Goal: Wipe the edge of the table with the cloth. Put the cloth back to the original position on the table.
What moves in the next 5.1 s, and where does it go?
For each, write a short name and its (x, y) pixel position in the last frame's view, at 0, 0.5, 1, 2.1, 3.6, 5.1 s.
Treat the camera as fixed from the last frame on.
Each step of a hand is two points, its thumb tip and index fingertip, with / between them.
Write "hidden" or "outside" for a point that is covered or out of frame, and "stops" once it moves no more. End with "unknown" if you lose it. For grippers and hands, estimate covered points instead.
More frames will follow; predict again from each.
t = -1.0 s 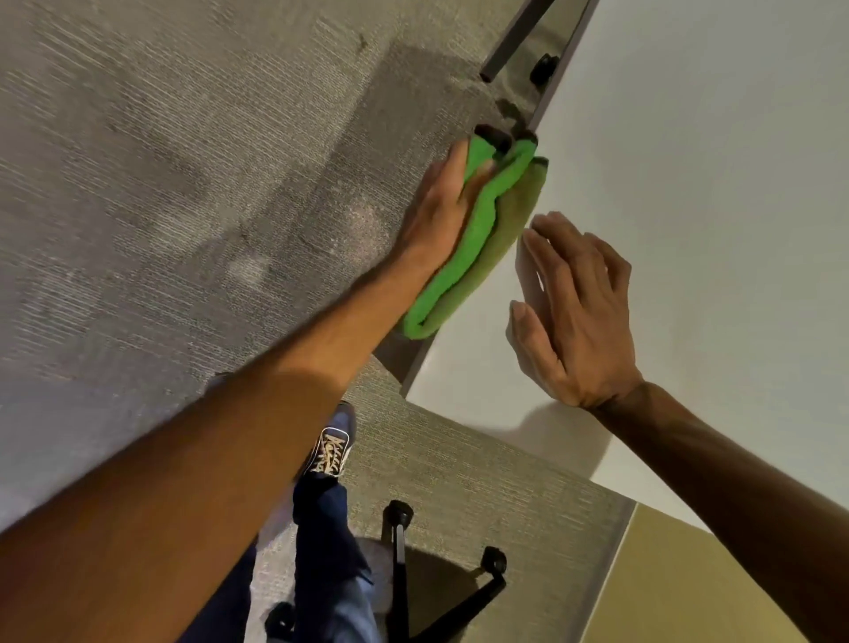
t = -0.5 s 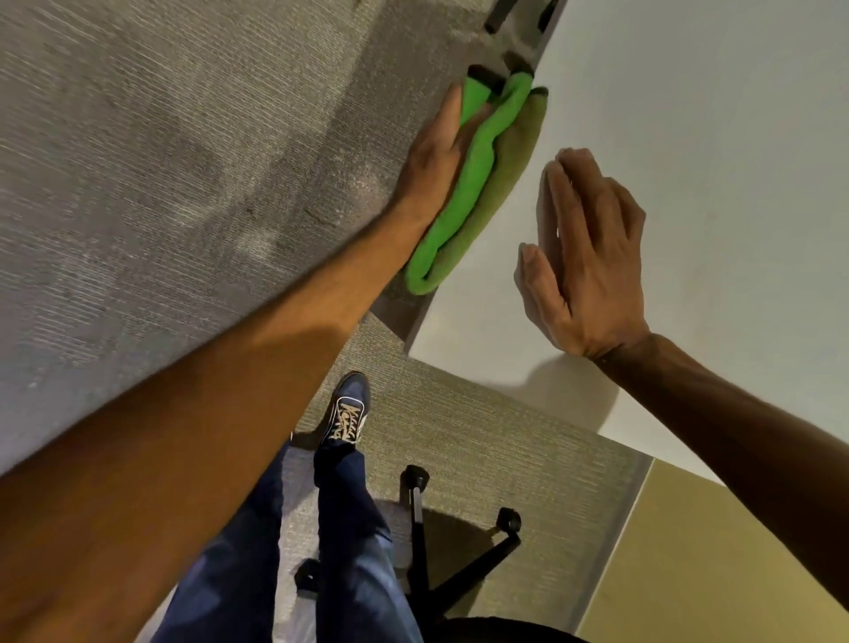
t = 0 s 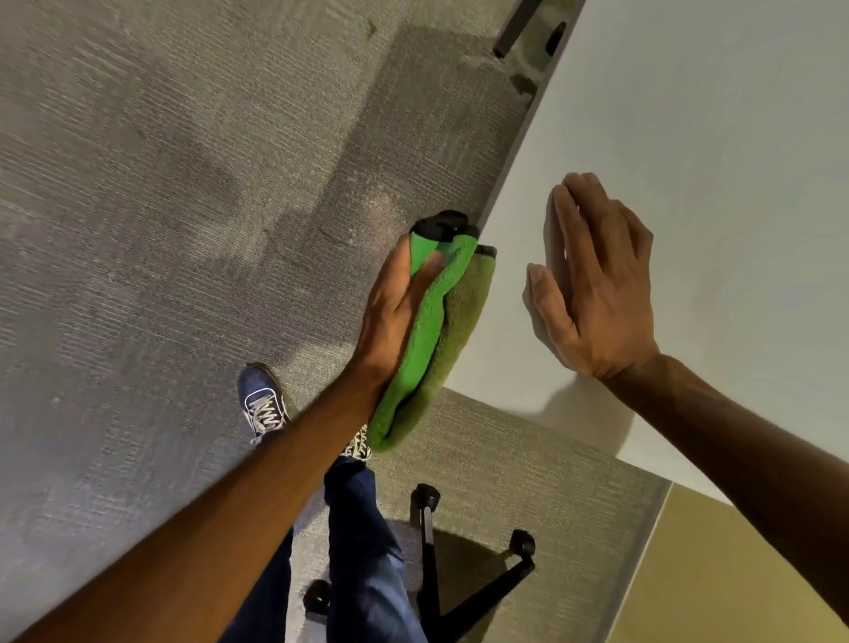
green cloth with black trim: (435, 325) (512, 153) (486, 208) (526, 182) (629, 272) (673, 353)
left hand: (452, 253)/(446, 228) (537, 71)/(527, 86) (519, 113)/(474, 136) (604, 159)/(566, 135) (556, 208)/(537, 173) (596, 391)/(602, 319)
right hand: (543, 260)/(574, 190) (544, 257)/(572, 187) (557, 255)/(575, 185) (712, 324)/(728, 285) (595, 267)/(631, 202) (640, 392)/(699, 338)

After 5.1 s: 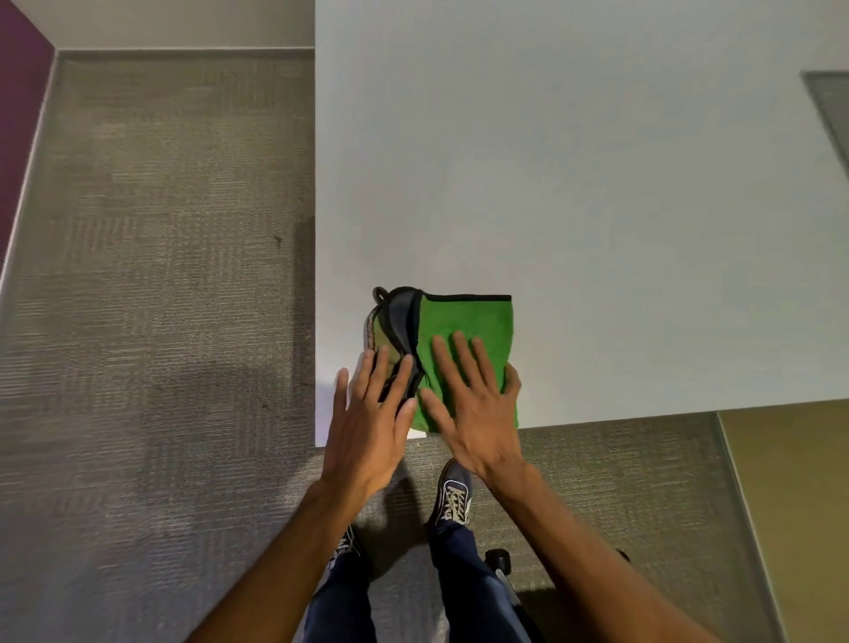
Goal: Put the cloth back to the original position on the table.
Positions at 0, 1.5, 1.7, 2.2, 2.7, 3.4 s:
green cloth with black trim: (443, 355) (557, 337) (635, 316) outside outside outside
left hand: (409, 401)/(398, 359) (490, 384)/(495, 339) (562, 360)/(579, 310) outside outside outside
right hand: (435, 387)/(453, 339) (610, 365)/(614, 345) (683, 354)/(688, 334) outside outside outside

